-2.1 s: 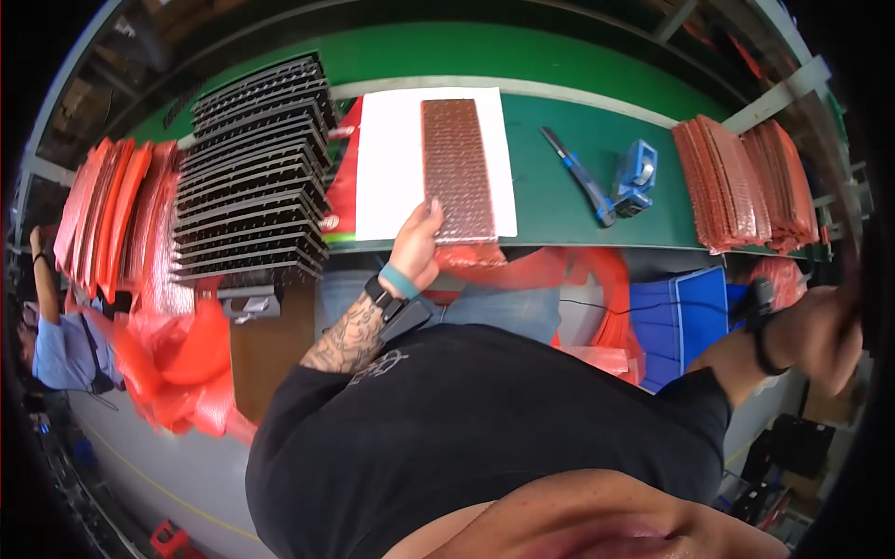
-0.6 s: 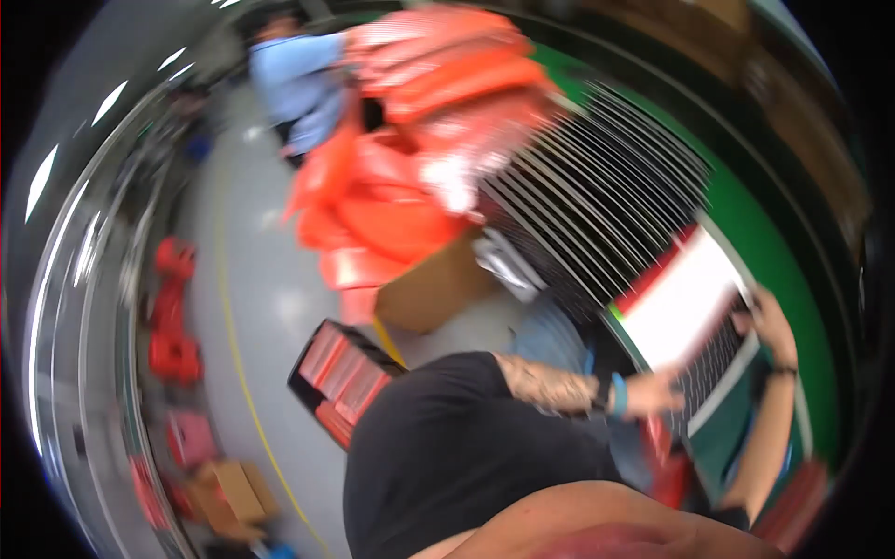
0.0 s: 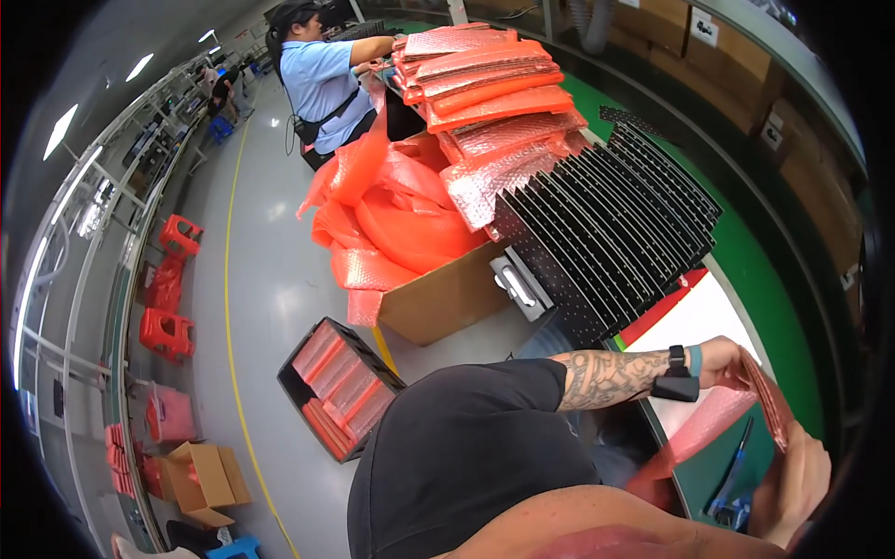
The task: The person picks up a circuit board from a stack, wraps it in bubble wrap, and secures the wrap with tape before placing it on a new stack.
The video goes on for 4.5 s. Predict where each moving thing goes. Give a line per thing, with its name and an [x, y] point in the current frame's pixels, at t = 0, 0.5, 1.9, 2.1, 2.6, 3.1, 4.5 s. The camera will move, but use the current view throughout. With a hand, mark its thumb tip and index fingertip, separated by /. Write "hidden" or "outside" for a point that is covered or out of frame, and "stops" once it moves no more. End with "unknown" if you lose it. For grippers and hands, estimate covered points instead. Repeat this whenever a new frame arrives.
red bubble-wrapped board bundle: [765, 395] [726, 382] [703, 374] [700, 378] [703, 376] [696, 381] [685, 362]
black circuit board: [625, 120] hidden hidden hidden hidden hidden [713, 210]
left hand: [744, 367]/[751, 361] [724, 387]/[736, 396] [693, 400]/[696, 391] [676, 435]/[698, 403] [663, 438]/[680, 386] [654, 427]/[681, 388] [638, 392]/[650, 376]
right hand: [797, 445]/[807, 416] [738, 421]/[739, 403] [683, 429]/[679, 414] [689, 429]/[687, 416] [683, 429]/[687, 417] [672, 426]/[667, 414] [736, 227]/[744, 218]

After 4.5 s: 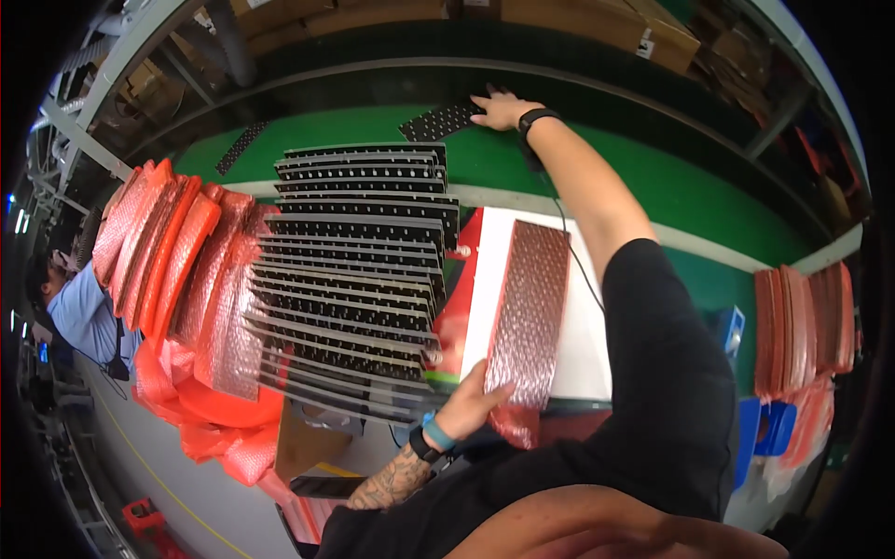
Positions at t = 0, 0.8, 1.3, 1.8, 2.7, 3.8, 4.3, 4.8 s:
red bubble-wrapped board bundle: [529, 310] [522, 301] [530, 313] [511, 340] [525, 342] [590, 303] [569, 297] [556, 287]
black circuit board: [442, 122] [545, 141] [627, 243] [538, 309] [548, 324] hidden hidden hidden
left hand: [508, 384]/[507, 353] [507, 371]/[504, 343] [500, 348]/[516, 336] [498, 354]/[522, 342] [530, 395]/[528, 362] [537, 314]/[563, 311] [531, 329]/[549, 324] [524, 316]/[535, 305]
right hand: [474, 122]/[477, 103] [575, 156]/[580, 130] [637, 260]/[639, 228] [551, 320]/[568, 290] [553, 251]/[555, 223] [566, 374]/[573, 360] [545, 368]/[581, 326] [545, 344]/[554, 329]

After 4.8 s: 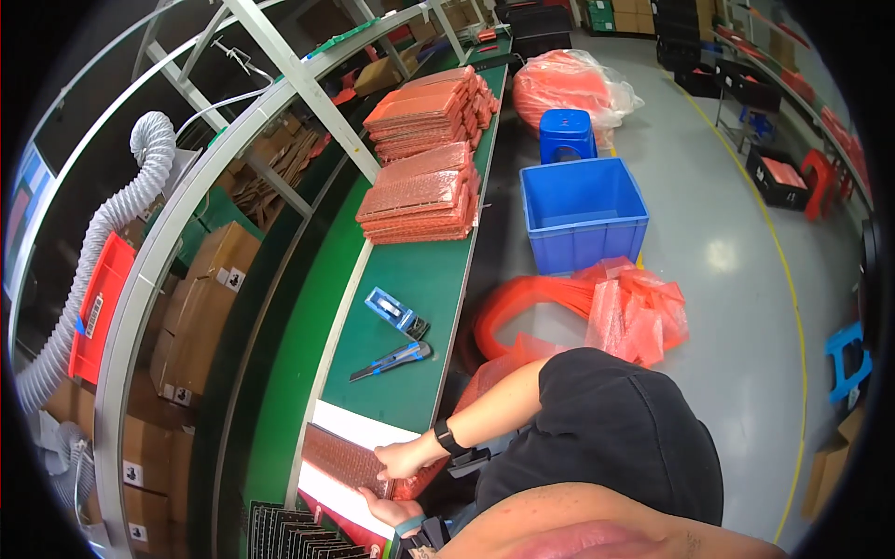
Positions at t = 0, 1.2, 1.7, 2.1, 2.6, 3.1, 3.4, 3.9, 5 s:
red bubble-wrapped board bundle: [344, 460] [356, 470] [354, 472] [336, 482] [347, 485] [357, 469] [344, 464] [331, 463] [348, 465]
left hand: [359, 486]/[365, 470] [385, 487]/[385, 476] [388, 492]/[386, 478] [377, 509]/[373, 486] [388, 508]/[387, 483] [395, 478]/[388, 477] [396, 462]/[400, 462] [393, 468]/[388, 466] [374, 495]/[379, 480]
right hand: [381, 476]/[381, 461] [386, 470]/[391, 462] [384, 482]/[374, 461] [378, 501]/[348, 479] [383, 495]/[363, 487] [267, 461]/[278, 456] [253, 454]/[270, 447] [259, 447]/[267, 431] [274, 383]/[269, 371]

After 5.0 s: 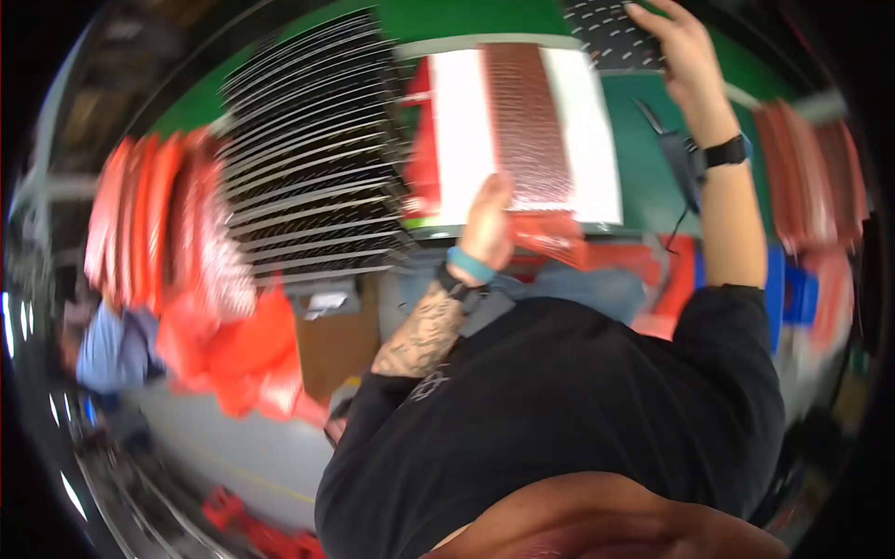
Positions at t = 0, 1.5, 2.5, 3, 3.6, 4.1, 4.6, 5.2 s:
red bubble-wrapped board bundle: [526, 129] [516, 169] [587, 100] [558, 134] [545, 135] [540, 146] [537, 155] [537, 155]
black circuit board: [615, 31] [531, 144] hidden hidden hidden hidden hidden hidden
left hand: [499, 179]/[519, 174] [553, 228]/[536, 190] [577, 122]/[597, 109] [560, 143]/[587, 141] [512, 180]/[559, 184] [525, 185]/[541, 177] [556, 236]/[518, 167] [553, 233]/[500, 167]
right hand: [620, 12]/outside [502, 84]/[503, 53] [689, 143]/[697, 136] [599, 174]/[602, 160] [536, 236]/[554, 175] [566, 224]/[573, 176] [565, 229]/[577, 168] [567, 235]/[586, 183]

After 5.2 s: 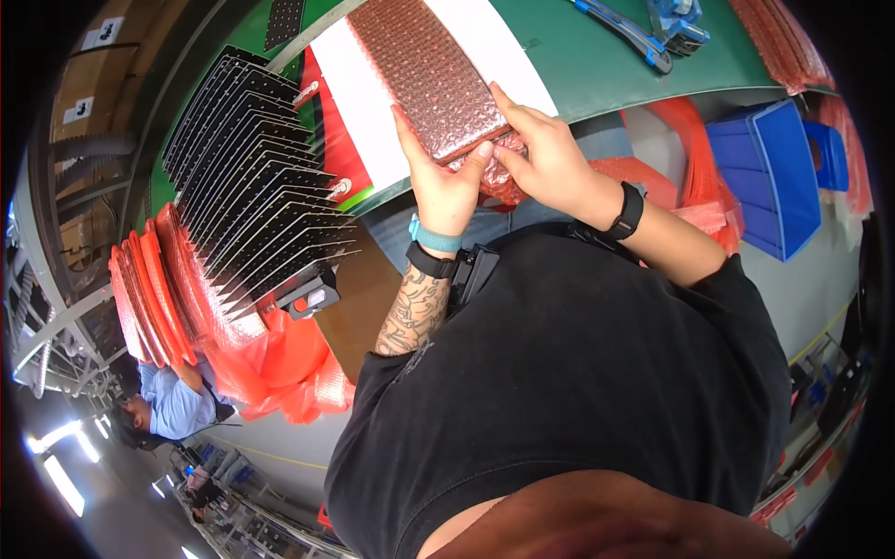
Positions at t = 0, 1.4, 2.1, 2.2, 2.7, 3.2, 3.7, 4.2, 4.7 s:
red bubble-wrapped board bundle: [427, 77] [420, 62] [435, 66] [407, 74] [420, 68] [418, 65] [431, 67] [443, 47] [439, 30]
left hand: [487, 148]/[400, 107] [480, 132]/[422, 88] [495, 132]/[436, 91] [480, 144]/[419, 107] [442, 141]/[412, 131] [451, 153]/[394, 127] [466, 149]/[423, 108] [483, 125]/[435, 81] [480, 86]/[425, 51]
right hand: [503, 144]/[492, 80] [517, 102]/[497, 73] [509, 113]/[496, 78] [497, 123]/[483, 92] [488, 135]/[474, 106] [526, 88]/[518, 57] [543, 138]/[545, 127] [600, 207]/[600, 227] [665, 223]/[666, 217]

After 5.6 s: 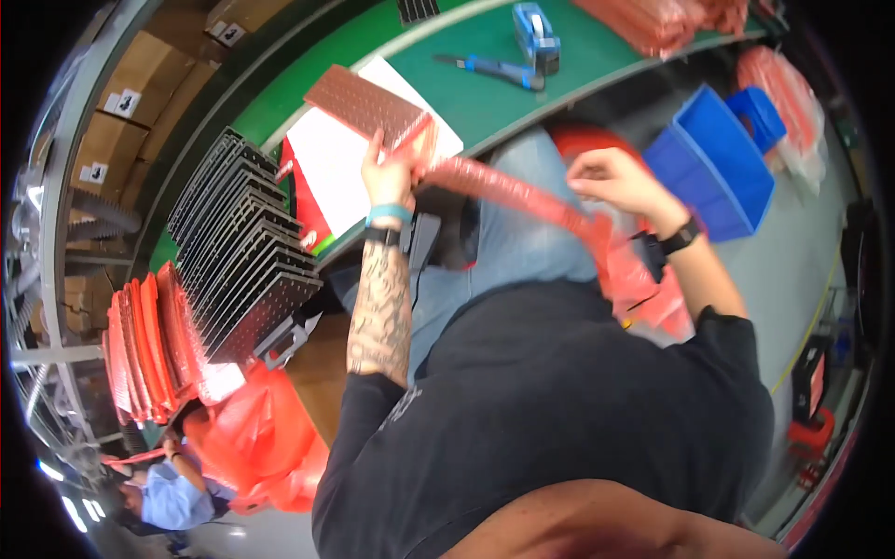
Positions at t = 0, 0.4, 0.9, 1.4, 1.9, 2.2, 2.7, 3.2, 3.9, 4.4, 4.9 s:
red bubble-wrapped board bundle: [366, 108] [354, 115] [344, 122] [365, 110] [359, 114] [361, 113] [358, 116] [358, 114] [349, 110] [349, 116] [351, 118]
black circuit board: [417, 10] outside outside outside [584, 17] outside hidden hidden hidden hidden hidden
black circuit board: hidden hidden [205, 164] [205, 164] [205, 164] [205, 164] [205, 164] [205, 164] [205, 164] [259, 113] [308, 70]
left hand: [408, 159]/[377, 133] [383, 200]/[362, 164] [397, 187]/[377, 156] [399, 193]/[378, 164] [396, 191]/[373, 162] [396, 193]/[376, 169] [411, 191]/[385, 166] [407, 190]/[379, 163] [406, 184]/[377, 150] [408, 193]/[378, 150] [409, 198]/[382, 155]
right hand: [575, 204]/[571, 198] [409, 14]/[422, 17] outside outside [628, 34]/[631, 32] outside unknown

